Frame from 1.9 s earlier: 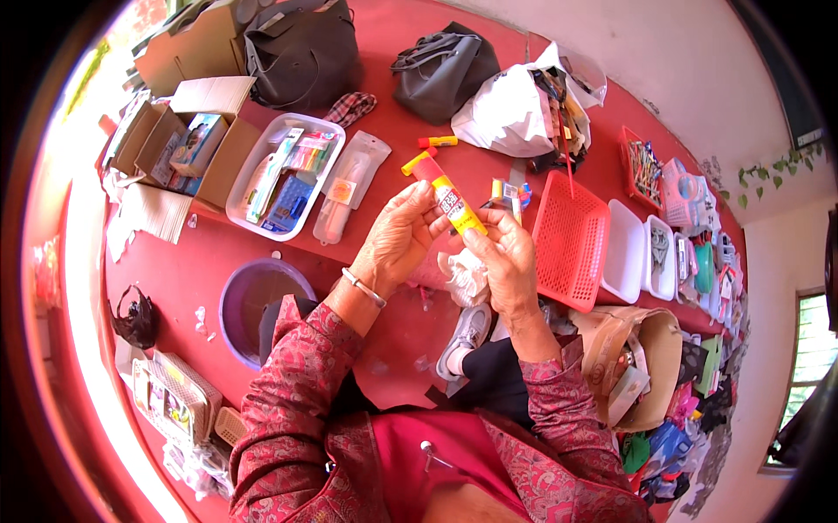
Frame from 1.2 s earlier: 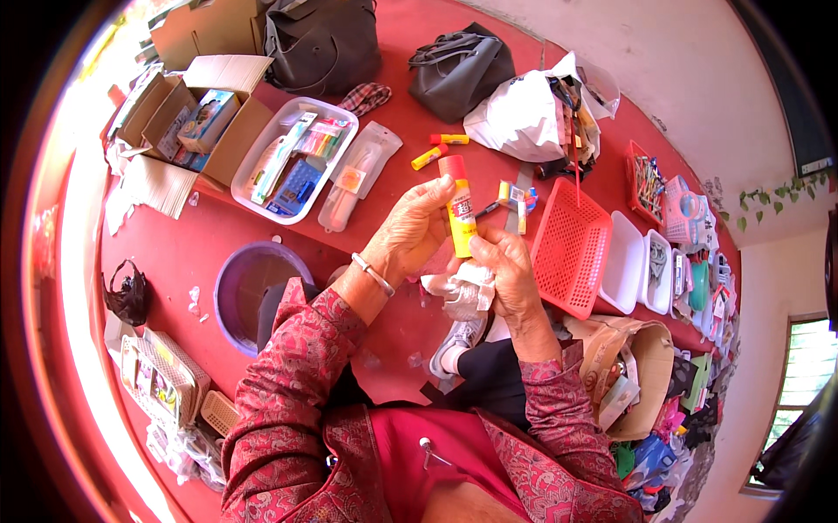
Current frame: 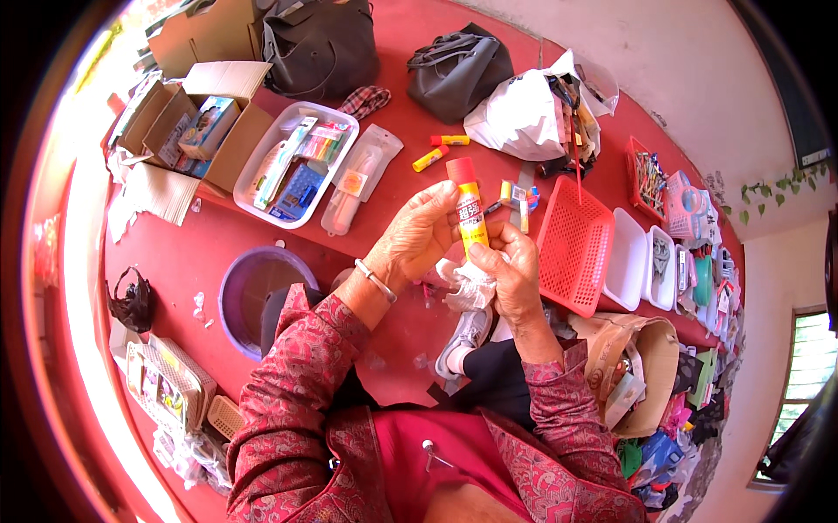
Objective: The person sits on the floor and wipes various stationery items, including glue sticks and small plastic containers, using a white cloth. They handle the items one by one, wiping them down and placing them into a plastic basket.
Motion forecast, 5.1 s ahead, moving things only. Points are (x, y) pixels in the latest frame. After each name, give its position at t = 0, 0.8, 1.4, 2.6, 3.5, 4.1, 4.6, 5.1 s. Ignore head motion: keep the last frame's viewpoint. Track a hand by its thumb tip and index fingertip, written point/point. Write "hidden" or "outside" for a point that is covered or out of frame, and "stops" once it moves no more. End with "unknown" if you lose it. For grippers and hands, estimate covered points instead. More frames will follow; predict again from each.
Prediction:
large yellow glue stick with red cap: (469, 207) (460, 206) (461, 225) (492, 216) (494, 233) (475, 211) (480, 209) (483, 214)
crumpled white cloth: (466, 284) (481, 277) (487, 225) (516, 248) (526, 231) (511, 251) stops
left hand: (449, 185)/(473, 185) (442, 179)/(465, 182) (452, 197)/(469, 198) (494, 236)/(484, 207) (487, 247)/(482, 223) (462, 234)/(455, 184) (461, 202)/(471, 210) (457, 199)/(469, 221)
right hand: (475, 244)/(473, 235) (509, 220)/(488, 233) (476, 216)/(481, 210) (493, 232)/(504, 201) (532, 192)/(536, 187) (521, 206)/(516, 199) (525, 210)/(521, 197) (524, 201)/(517, 202)

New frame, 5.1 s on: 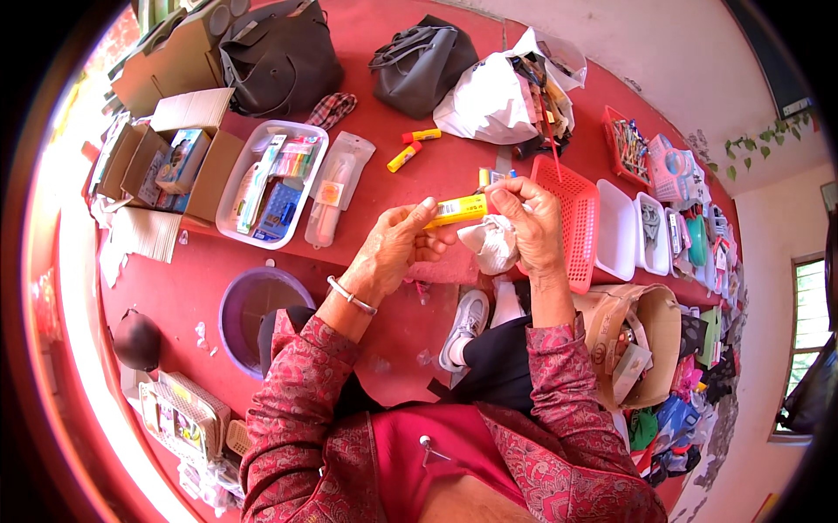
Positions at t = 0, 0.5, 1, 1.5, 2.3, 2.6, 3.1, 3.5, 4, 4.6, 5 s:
large yellow glue stick with red cap: (457, 209) (486, 290) (449, 223) (442, 214) (451, 210) (456, 211) (458, 207) stops
crumpled white cloth: (491, 243) (511, 267) (486, 276) (473, 264) (482, 264) stops
left hand: (429, 198)/(445, 217) (495, 311)/(507, 299) (471, 243)/(472, 216) (471, 230)/(465, 201) (477, 225)/(477, 201) (478, 226)/(484, 204) (476, 222)/(484, 210) stops
right hand: (496, 191)/(490, 193) (470, 242)/(464, 244) (480, 267)/(465, 212) (472, 242)/(471, 188) (487, 236)/(480, 189) (490, 231)/(485, 191) (489, 217)/(485, 194) (488, 220)/(483, 198) (486, 222)/(482, 198) (491, 217)/(489, 193) (493, 216)/(490, 193)

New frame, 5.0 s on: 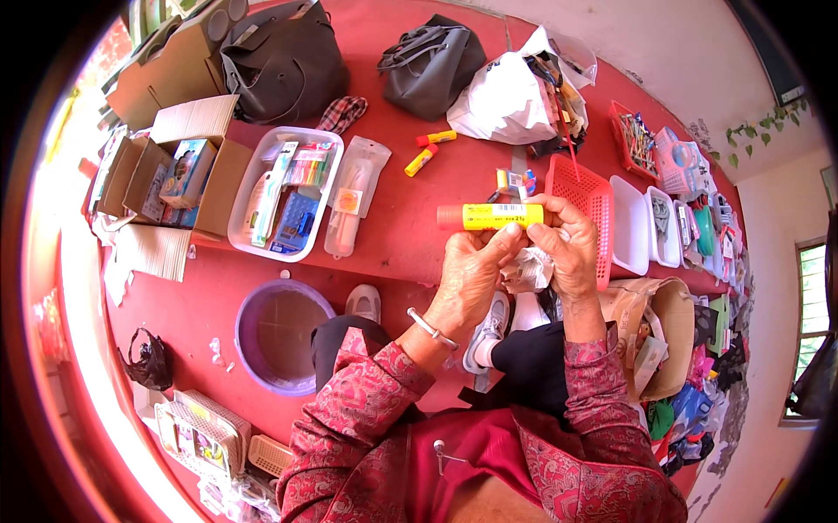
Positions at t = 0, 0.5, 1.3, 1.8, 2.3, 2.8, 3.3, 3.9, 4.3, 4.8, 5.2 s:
left hand: (513, 230)/(517, 218) (513, 231)/(515, 220) (509, 226)/(514, 222) (491, 224)/(507, 215) (486, 220)/(513, 212) stops

